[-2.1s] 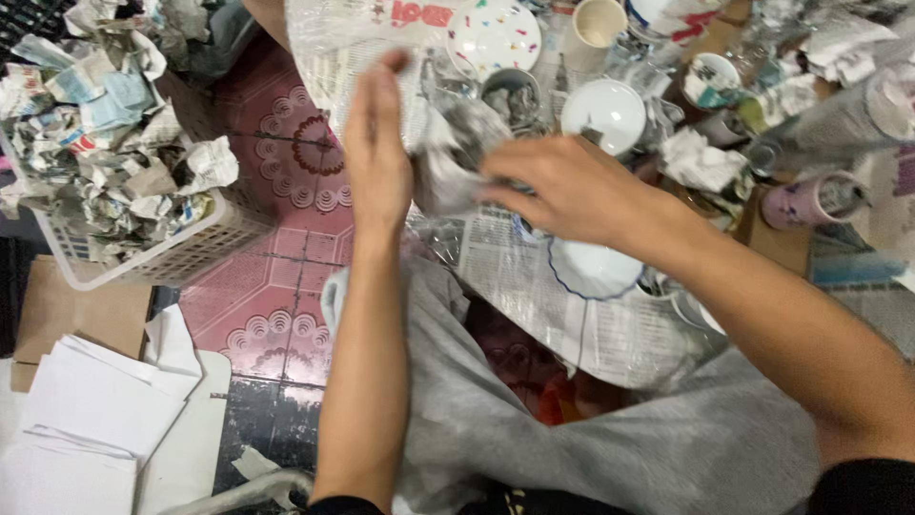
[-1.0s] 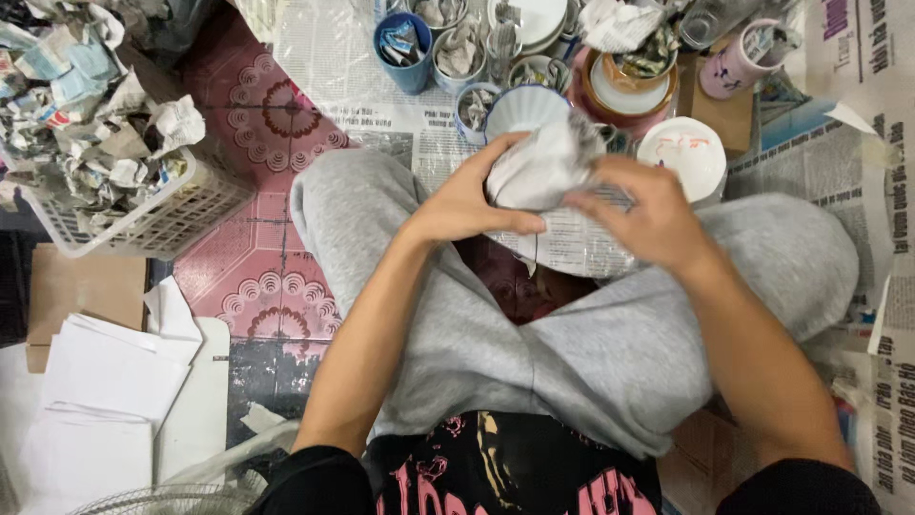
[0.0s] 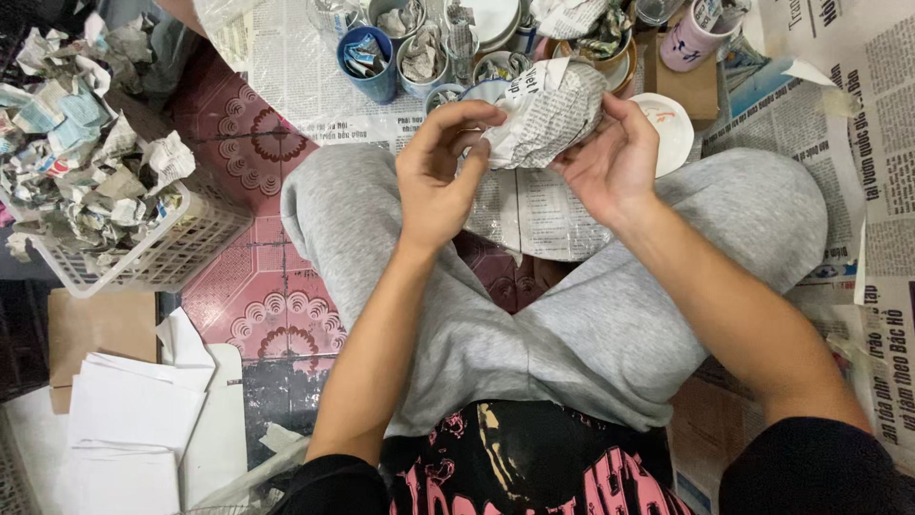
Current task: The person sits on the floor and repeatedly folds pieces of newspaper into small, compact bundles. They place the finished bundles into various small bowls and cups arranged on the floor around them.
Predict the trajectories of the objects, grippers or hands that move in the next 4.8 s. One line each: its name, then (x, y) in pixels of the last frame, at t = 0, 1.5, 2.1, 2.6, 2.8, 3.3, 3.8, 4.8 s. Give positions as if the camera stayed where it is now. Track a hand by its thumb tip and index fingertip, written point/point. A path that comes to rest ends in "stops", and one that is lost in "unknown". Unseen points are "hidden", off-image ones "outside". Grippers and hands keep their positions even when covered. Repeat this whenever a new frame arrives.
newspaper sheet with blue headline: (543, 112) (529, 128) (538, 109) (541, 99) (534, 101) (532, 105) (527, 104) (504, 180)
left hand: (484, 144)/(486, 108) (437, 139)/(438, 113) (471, 171)/(446, 138) (440, 132)/(444, 136) (448, 141)/(459, 135) (452, 150)/(475, 129) (425, 137)/(442, 123) (517, 195)/(504, 128)
right hand: (613, 94)/(566, 80) (615, 110)/(584, 91) (622, 105)/(603, 91) (611, 104)/(597, 95) (601, 112)/(588, 99) (597, 114)/(583, 103) (592, 117)/(584, 101) (521, 218)/(527, 198)

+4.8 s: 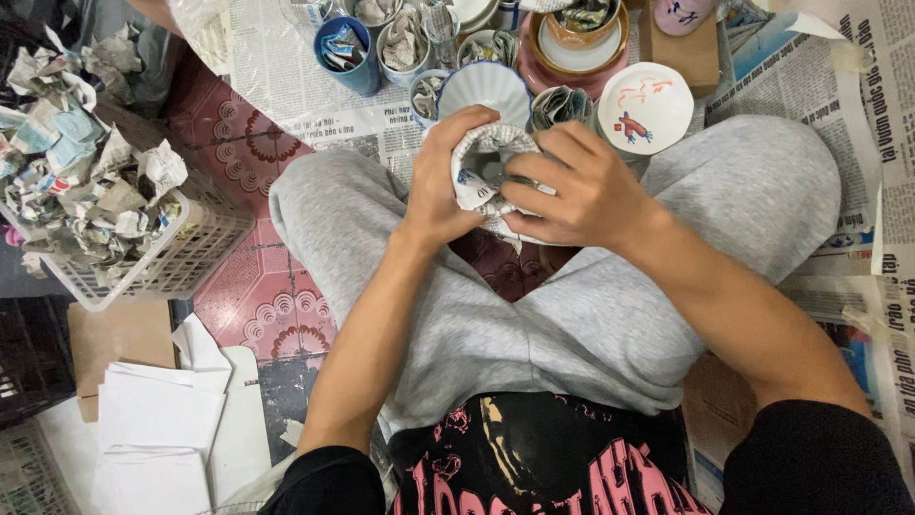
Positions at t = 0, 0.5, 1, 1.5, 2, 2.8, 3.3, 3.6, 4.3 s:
newspaper sheet with blue headline: (489, 169) (471, 155) (470, 152) (466, 139) (472, 151) (512, 160) (511, 172) (511, 181) (511, 186)
left hand: (506, 184)/(484, 114) (494, 157)/(455, 102) (493, 153)/(453, 100) (484, 147)/(441, 95) (479, 142)/(457, 100) (527, 212)/(496, 115) (528, 236)/(516, 153) (523, 232)/(518, 134) (525, 237)/(520, 140)
right hand: (510, 208)/(513, 187) (497, 189)/(483, 170) (492, 195)/(492, 181) (472, 222)/(467, 192) (473, 244)/(451, 232) (497, 207)/(518, 114) (538, 158)/(536, 121) (530, 191)/(529, 176) (536, 174)/(538, 161)

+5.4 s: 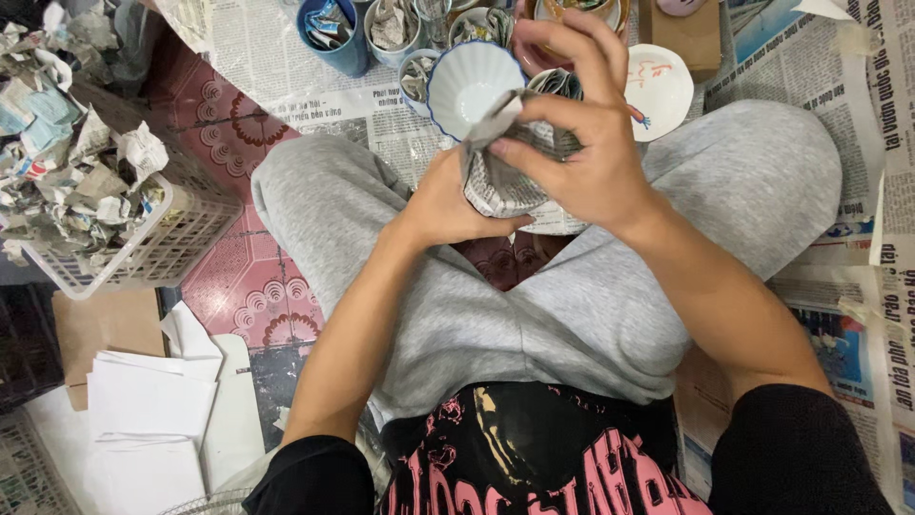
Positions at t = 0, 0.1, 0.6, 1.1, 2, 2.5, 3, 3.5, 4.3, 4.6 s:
newspaper sheet with blue headline: (503, 164) (503, 166) (493, 176) (480, 181) (493, 188) (510, 191) (495, 180) (440, 96) (474, 129) (468, 133)
left hand: (524, 222)/(515, 135) (523, 221)/(512, 127) (513, 211)/(505, 116) (499, 212)/(498, 126) (497, 194)/(478, 109) (499, 196)/(485, 112) (495, 183)/(485, 116) (497, 171)/(486, 125) (433, 121)/(458, 119) (440, 129)/(452, 119)
right hand: (495, 153)/(512, 129) (496, 149)/(514, 132) (476, 210)/(467, 203) (485, 213)/(474, 193) (524, 251)/(524, 266) (534, 225)/(554, 168) (500, 273)/(530, 215) (495, 199)/(533, 68) (526, 128)/(520, 66) (523, 115)/(504, 88)

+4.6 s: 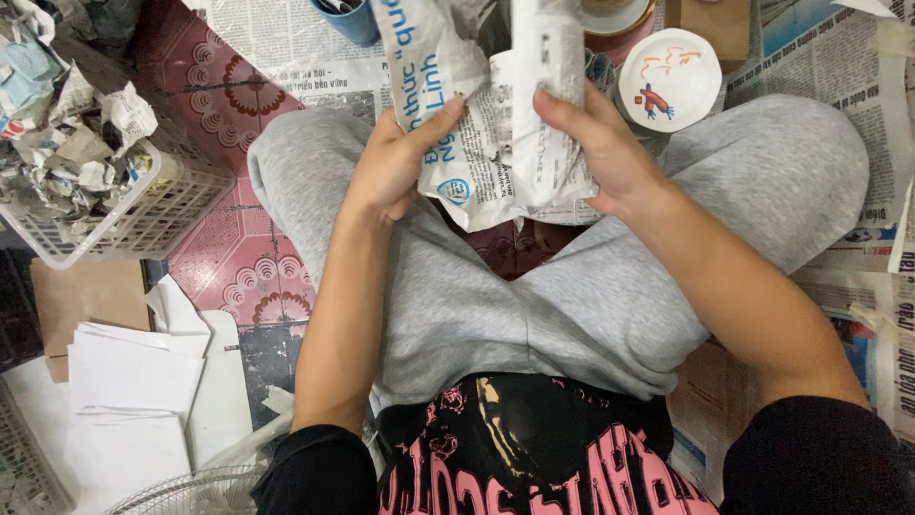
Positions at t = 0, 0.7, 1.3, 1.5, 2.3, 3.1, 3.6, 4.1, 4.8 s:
newspaper sheet with blue headline: (483, 114) (455, 114) (427, 112) (424, 111) (397, 115) (362, 102) (369, 103) (409, 170) (525, 205)
white cup printed with faces: hidden (556, 97) (558, 101) (559, 103) (574, 109) (533, 154) (536, 153) (543, 139) (543, 139)
left hand: (454, 109)/(466, 99) (417, 91)/(434, 73) (373, 92)/(391, 61) (373, 95)/(393, 62) (304, 91)/(343, 62) (247, 84)/(275, 47) (265, 76)/(301, 41) (312, 148)/(343, 133) (451, 147)/(466, 142)
right hand: (545, 99)/(523, 68) (561, 97)/(536, 80) (564, 97)/(537, 85) (557, 99)/(537, 82) (589, 89)/(550, 78) (516, 192)/(531, 114) (520, 192)/(533, 109) (537, 180)/(548, 68) (594, 199)/(555, 120)

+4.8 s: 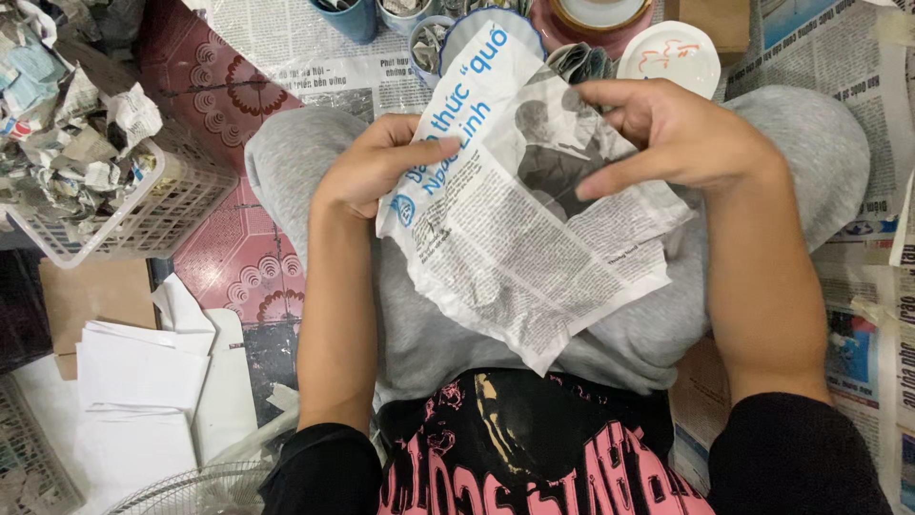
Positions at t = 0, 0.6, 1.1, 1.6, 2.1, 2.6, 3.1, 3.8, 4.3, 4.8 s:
newspaper sheet with blue headline: (522, 200) (527, 115) (550, 169) (593, 190) (592, 170) (501, 80) (515, 82) (528, 127) (530, 154) (526, 203)
left hand: (447, 143)/(463, 138) (435, 111)/(434, 78) (425, 152)/(439, 130) (463, 200)/(489, 167) (511, 187)/(530, 156) (465, 112)/(448, 54) (472, 120)/(454, 63) (491, 140)/(489, 113) (475, 189)/(501, 162) (487, 207)/(509, 205)
right hand: (591, 193)/(551, 114) (607, 81)/(610, 49) (616, 100)/(612, 96) (602, 139)/(612, 153) (625, 38)/(597, 10) (589, 53)/outside (564, 106)/(567, 30) (556, 118)/(558, 69) (557, 148)/(553, 133) (545, 184)/(538, 176)

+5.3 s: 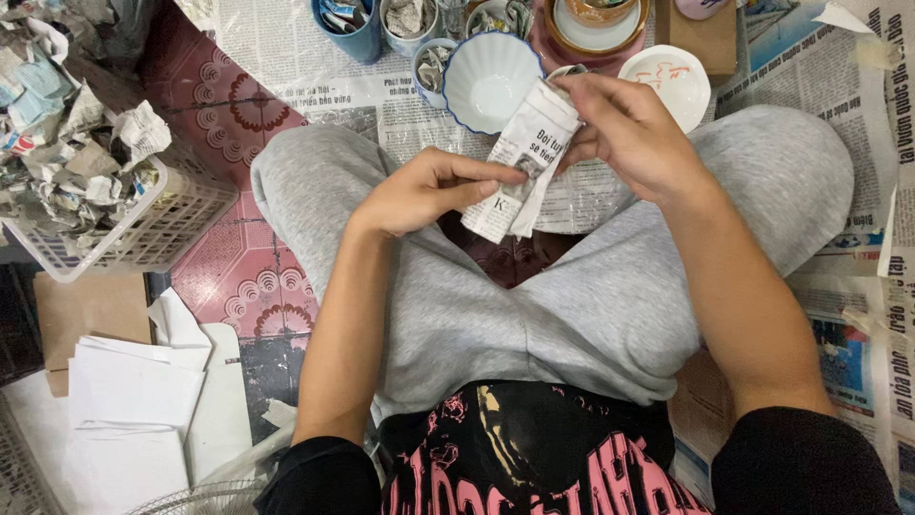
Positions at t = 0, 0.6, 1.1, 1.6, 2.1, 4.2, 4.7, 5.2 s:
newspaper sheet with blue headline: (523, 157) (501, 180) (508, 186) (542, 156) (530, 158) hidden hidden hidden
left hand: (496, 190)/(519, 178) (493, 180)/(509, 166) (501, 193)/(509, 172) (513, 177)/(520, 149) (518, 187)/(521, 113) outside (449, 30)/(438, 29) (458, 36)/(444, 39)
right hand: (570, 104)/(545, 93) (528, 183)/(508, 166) (526, 182)/(515, 148) (568, 142)/(551, 128) (542, 145)/(540, 125) unknown

